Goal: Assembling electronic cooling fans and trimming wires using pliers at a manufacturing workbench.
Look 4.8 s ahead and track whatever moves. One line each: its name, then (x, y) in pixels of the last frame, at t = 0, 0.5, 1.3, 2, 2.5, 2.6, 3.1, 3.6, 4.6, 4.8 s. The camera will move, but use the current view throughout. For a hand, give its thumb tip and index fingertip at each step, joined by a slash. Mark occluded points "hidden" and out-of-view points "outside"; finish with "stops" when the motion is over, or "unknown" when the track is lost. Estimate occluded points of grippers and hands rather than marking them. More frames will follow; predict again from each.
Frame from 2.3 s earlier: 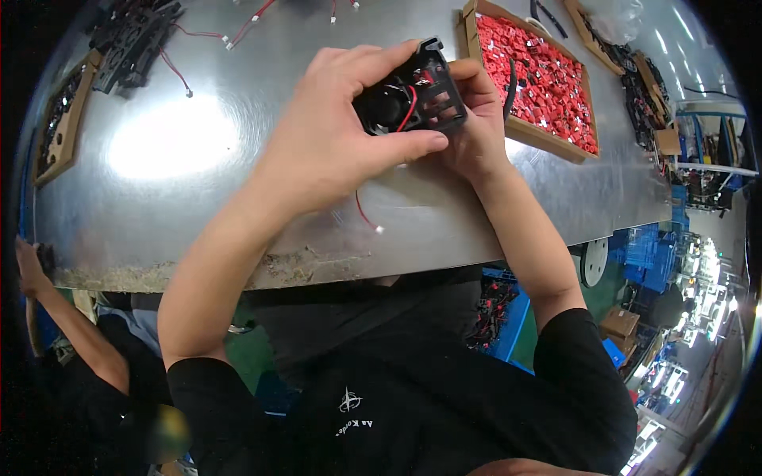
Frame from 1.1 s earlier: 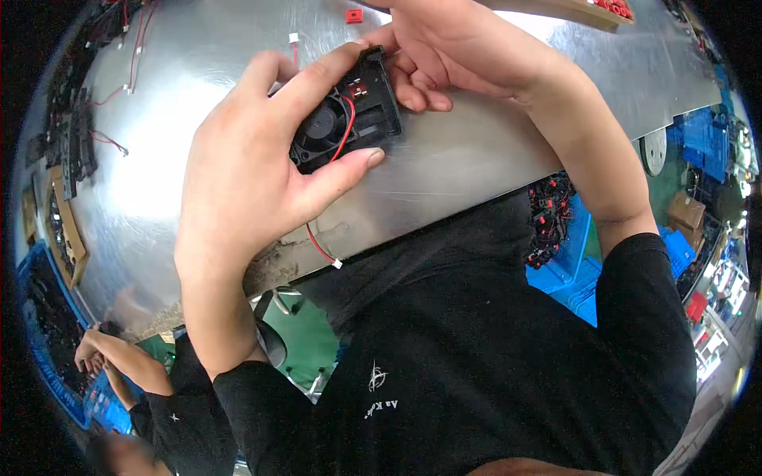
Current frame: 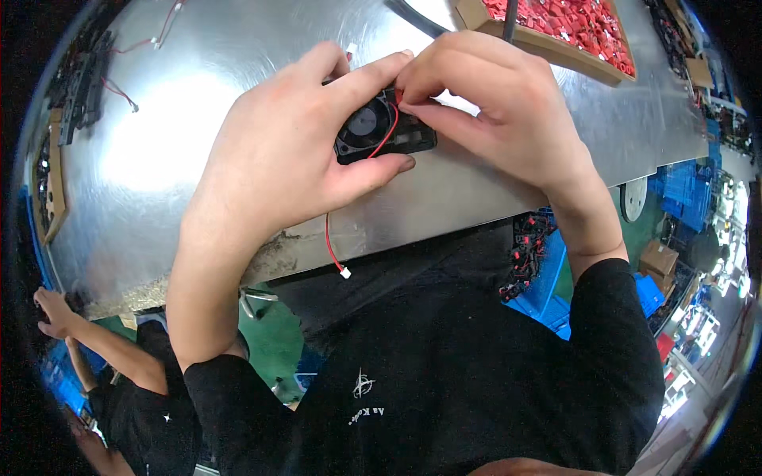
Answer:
black plastic fan assembly with red wires: (367, 124) (368, 123) (362, 104) (367, 93) (368, 94) (374, 92) (376, 92) (373, 80) (380, 91) (376, 88)
black-handled cutting pliers: (467, 29) (467, 29) (467, 29) (475, 38) (460, 20) outside (418, 11) (413, 34) (443, 30) (472, 17)
small red plastic clip: (400, 96) (396, 94) (390, 81) (394, 71) (395, 72) (400, 72) (398, 72) (399, 70) (406, 77) (400, 71)
left hand: (384, 159)/(390, 67) (382, 157)/(403, 58) (382, 142)/(391, 51) (387, 128)/(390, 40) (391, 133)/(392, 44) (394, 131)/(393, 43) (385, 105)/(373, 42) (366, 91)/(370, 38) (372, 105)/(353, 54) (377, 103)/(350, 52)
right hand: (425, 110)/(423, 94) (436, 114)/(415, 95) (460, 59)/outside (460, 41)/outside (474, 31)/outside outside unknown

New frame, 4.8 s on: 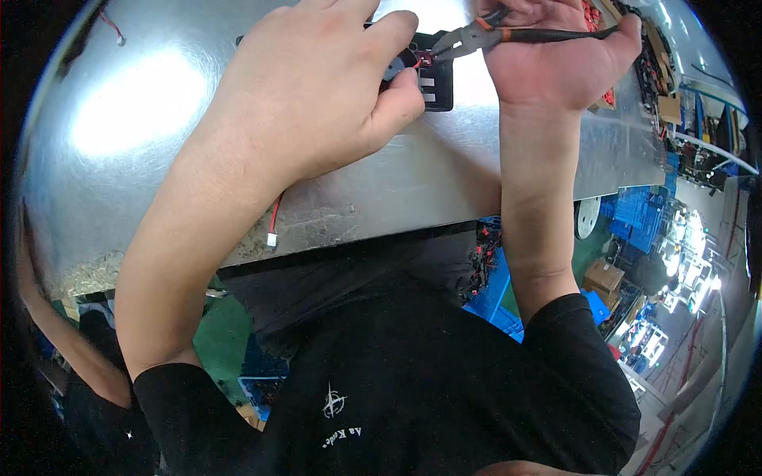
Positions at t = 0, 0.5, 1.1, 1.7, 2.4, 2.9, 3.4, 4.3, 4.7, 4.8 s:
black plastic fan assembly with red wires: (407, 65) (421, 68) (397, 60) (413, 58) (422, 60) (426, 60) (430, 62) (409, 64) (403, 60) (401, 59)
black-handled cutting pliers: (512, 26) (427, 2) (554, 37) (514, 30) (503, 25) (497, 22) (502, 21) (515, 18) (525, 21) (527, 20)
left hand: (409, 78)/(388, 25) (408, 63)/(399, 29) (417, 96)/(415, 4) (394, 45)/(399, 16) (396, 44)/(409, 10) (404, 44)/(414, 10) (401, 51)/(393, 19) (420, 97)/(395, 20) (423, 89)/(433, 22) (421, 93)/(432, 22)
right hand: (637, 17)/outside outside (636, 4)/outside (691, 64)/outside unknown

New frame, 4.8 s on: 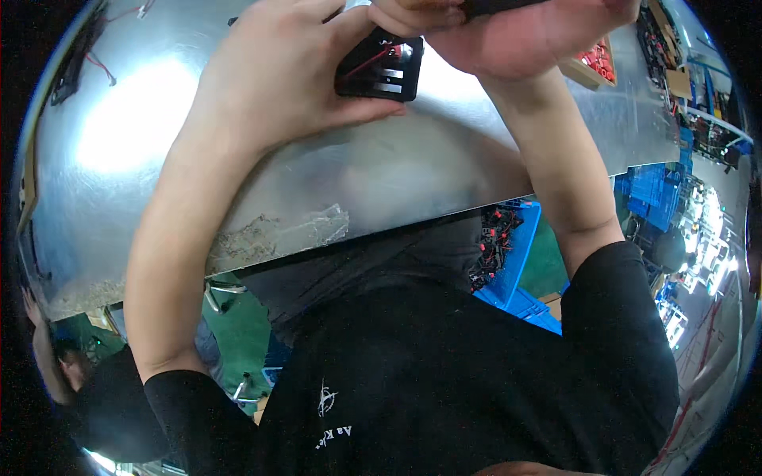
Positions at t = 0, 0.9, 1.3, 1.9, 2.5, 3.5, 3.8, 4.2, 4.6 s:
black plastic fan assembly with red wires: (367, 64) (366, 65) (362, 71) (381, 51) (389, 59) (381, 55) (377, 56) (384, 49) (377, 50)
black-handled cutting pliers: (482, 6) hidden hidden outside (485, 21) (523, 19) (509, 5) (535, 23) (533, 14)
small red plastic clip: (394, 50) (395, 51) (391, 55) (409, 38) (412, 44) (406, 39) (400, 38) (404, 34) (396, 36)
left hand: (392, 95)/(393, 22) (372, 104)/(385, 29) (368, 107)/(385, 34) (381, 87)/(392, 8) (403, 92)/(386, 14) (397, 90)/(374, 20) (400, 90)/(370, 13) (407, 87)/(368, 16) (401, 89)/(359, 19)

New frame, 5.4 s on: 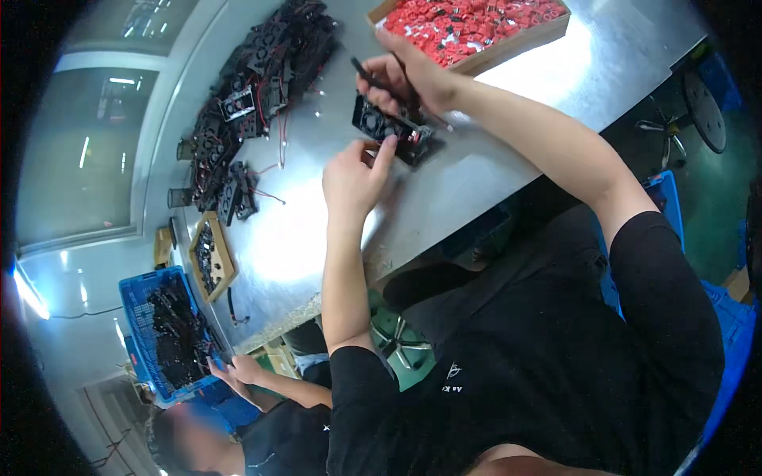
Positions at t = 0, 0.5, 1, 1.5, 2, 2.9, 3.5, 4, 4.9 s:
black plastic fan assembly with red wires: (388, 129) (379, 138) (427, 149) (428, 141) (421, 147) (419, 145) (420, 147) (435, 138) (429, 143)
black-handled cutting pliers: (402, 98) (399, 85) (404, 91) (413, 107) (409, 136) (408, 136) (403, 120) (385, 93) (386, 138)
left hand: (392, 143)/(372, 163) (387, 160)/(370, 121) (446, 169)/(416, 125) (436, 162)/(402, 129) (429, 160)/(409, 140) (426, 156)/(403, 136) (428, 154)/(394, 138) (433, 158)/(405, 133) (433, 161)/(407, 138)
right hand: (376, 30)/(366, 89) (409, 2)/(355, 64) (447, 21)/(378, 54) (451, 4)/(360, 67) (452, 37)/(352, 121) (461, 53)/(355, 123) (416, 44)/(392, 133) (364, 43)/(394, 117) (375, 109)/(368, 122)

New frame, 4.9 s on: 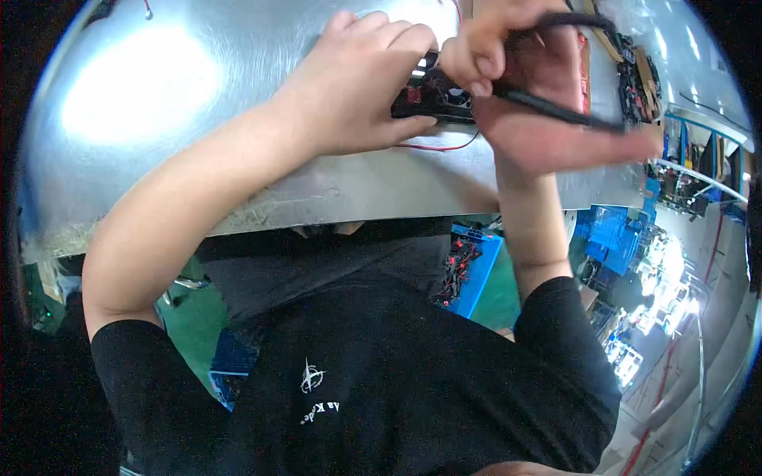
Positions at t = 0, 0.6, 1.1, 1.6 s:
black plastic fan assembly with red wires: (446, 95) (439, 97) (432, 88) (443, 83)
black-handled cutting pliers: (524, 81) (510, 102) (493, 118) (520, 101)
left hand: (418, 112)/(434, 67) (429, 114)/(426, 57) (428, 107)/(400, 64) (432, 110)/(405, 59)
right hand: (665, 141)/(463, 16) (638, 208)/(550, 62) (623, 278)/(514, 77) (673, 197)/(584, 32)

